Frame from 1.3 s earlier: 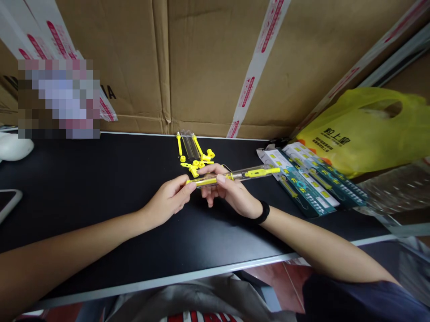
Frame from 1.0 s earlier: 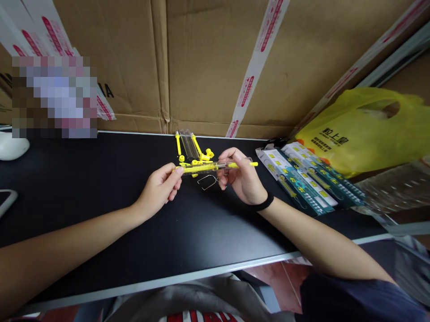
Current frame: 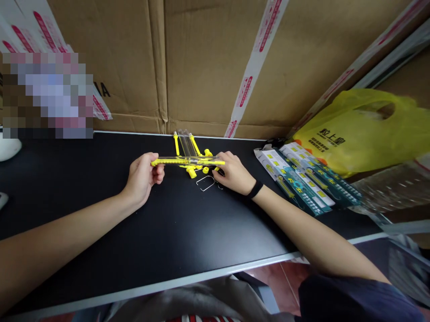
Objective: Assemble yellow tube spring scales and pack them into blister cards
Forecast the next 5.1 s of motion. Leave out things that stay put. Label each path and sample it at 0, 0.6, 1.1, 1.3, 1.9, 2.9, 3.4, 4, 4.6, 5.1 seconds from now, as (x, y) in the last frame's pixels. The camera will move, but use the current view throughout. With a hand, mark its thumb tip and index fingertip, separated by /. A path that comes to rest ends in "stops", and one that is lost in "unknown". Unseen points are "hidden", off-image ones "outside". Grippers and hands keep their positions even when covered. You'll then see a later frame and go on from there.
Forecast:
left hand: (159, 156)/(153, 164) (157, 156)/(150, 164) (154, 154)/(148, 163) (156, 155)/(148, 163) (156, 154)/(149, 164) (158, 154)/(153, 166) (190, 191)/(176, 194) (188, 194)/(186, 189) (187, 191)/(185, 186) (188, 191)/(188, 184)
right hand: (214, 170)/(209, 168) (217, 161)/(219, 159) (220, 159)/(226, 156) (220, 160)/(225, 156) (222, 158)/(228, 156) (224, 160)/(224, 156) (234, 145)/(231, 147) (227, 153)/(225, 153) (197, 177)/(191, 167) (199, 184)/(185, 171)

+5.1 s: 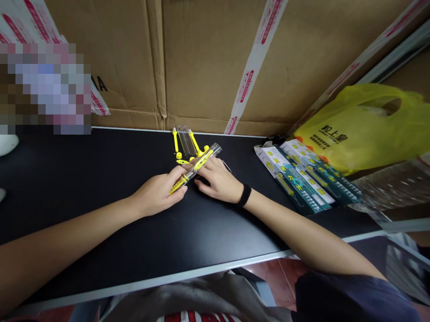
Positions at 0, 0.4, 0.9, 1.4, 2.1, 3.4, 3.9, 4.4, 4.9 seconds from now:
yellow cylindrical end cap: hidden hidden (199, 179) (234, 138) (231, 156) (221, 162) (219, 161) (222, 161) (226, 162)
right hand: (197, 180)/(184, 168) (192, 183)/(180, 178) (202, 184)/(192, 177) (238, 138)/(238, 138) (234, 149)/(230, 148) (225, 153)/(232, 167) (225, 156)/(229, 160) (227, 153)/(232, 165) (228, 146)/(233, 171)

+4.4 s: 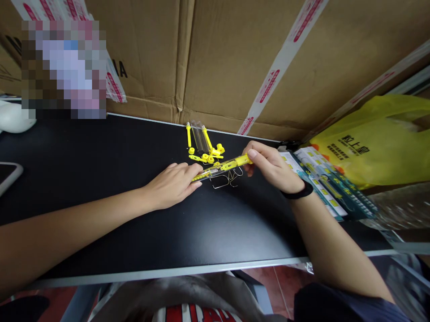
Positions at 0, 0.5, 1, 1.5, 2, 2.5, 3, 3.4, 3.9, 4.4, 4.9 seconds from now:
yellow cylindrical end cap: (243, 159) (245, 161) (234, 160) (234, 161) (232, 161) (238, 156) (240, 155) (239, 156) (239, 156) (238, 159) (243, 155)
right hand: (247, 151)/(249, 165) (248, 145)/(248, 171) (240, 153)/(243, 161) (238, 150)/(247, 166) (236, 150)/(245, 165) (242, 157)/(242, 155) (242, 161)/(241, 151) (245, 154)/(240, 152) (243, 160)/(242, 151) (242, 153)/(242, 155) (247, 151)/(246, 151)

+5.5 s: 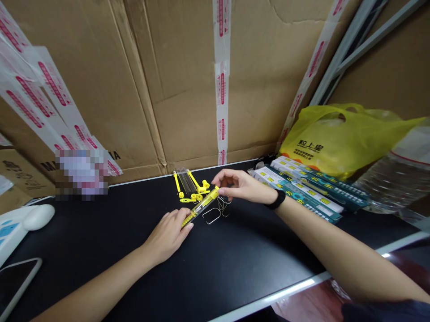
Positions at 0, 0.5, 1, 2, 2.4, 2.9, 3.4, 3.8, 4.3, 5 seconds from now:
yellow cylindrical end cap: (214, 193) (215, 193) (215, 192) (222, 183) (221, 184) (222, 186) (222, 186) (222, 187) (223, 188) (222, 191)
right hand: (217, 193)/(214, 186) (220, 197)/(217, 189) (219, 196)/(218, 189) (224, 187)/(220, 181) (224, 186)/(221, 182) (223, 185)/(220, 182) (223, 184)/(222, 183) (223, 186)/(222, 183) (224, 186)/(222, 183) (221, 188)/(222, 186)

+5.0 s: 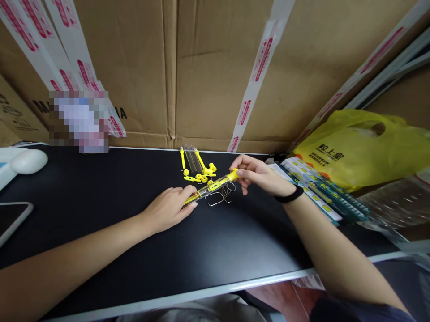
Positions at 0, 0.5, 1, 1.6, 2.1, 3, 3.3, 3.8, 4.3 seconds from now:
yellow cylindrical end cap: (233, 175) (229, 175) (229, 175) (228, 175) (225, 178) (222, 183) (223, 179) (220, 170) (225, 183)
left hand: (195, 203)/(195, 199) (185, 187)/(185, 189) (180, 178)/(184, 191) (191, 190)/(177, 203) (184, 183)/(182, 200) (186, 183)/(180, 202) (184, 181)/(180, 200) (182, 180)/(175, 198) (172, 180)/(178, 202)
right hand: (234, 173)/(234, 171) (229, 173)/(228, 172) (228, 175)/(228, 174) (229, 172)/(228, 171) (226, 174)/(227, 174) (223, 173)/(228, 188) (225, 170)/(228, 180) (226, 172)/(227, 168) (215, 185)/(212, 183)

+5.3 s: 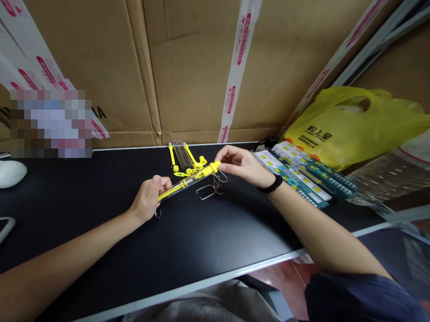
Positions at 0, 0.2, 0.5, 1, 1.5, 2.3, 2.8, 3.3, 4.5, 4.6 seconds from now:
left hand: (157, 175)/(166, 198) (158, 175)/(166, 197) (161, 176)/(167, 198) (163, 175)/(167, 197) (164, 175)/(168, 197) stops
right hand: (216, 168)/(219, 163) (216, 167)/(221, 166) (216, 166)/(222, 169) (216, 164)/(221, 174) (216, 163)/(222, 174) (216, 164)/(222, 177) (217, 162)/(223, 176) (216, 163)/(220, 173) (216, 165)/(216, 174) (213, 173)/(212, 171)

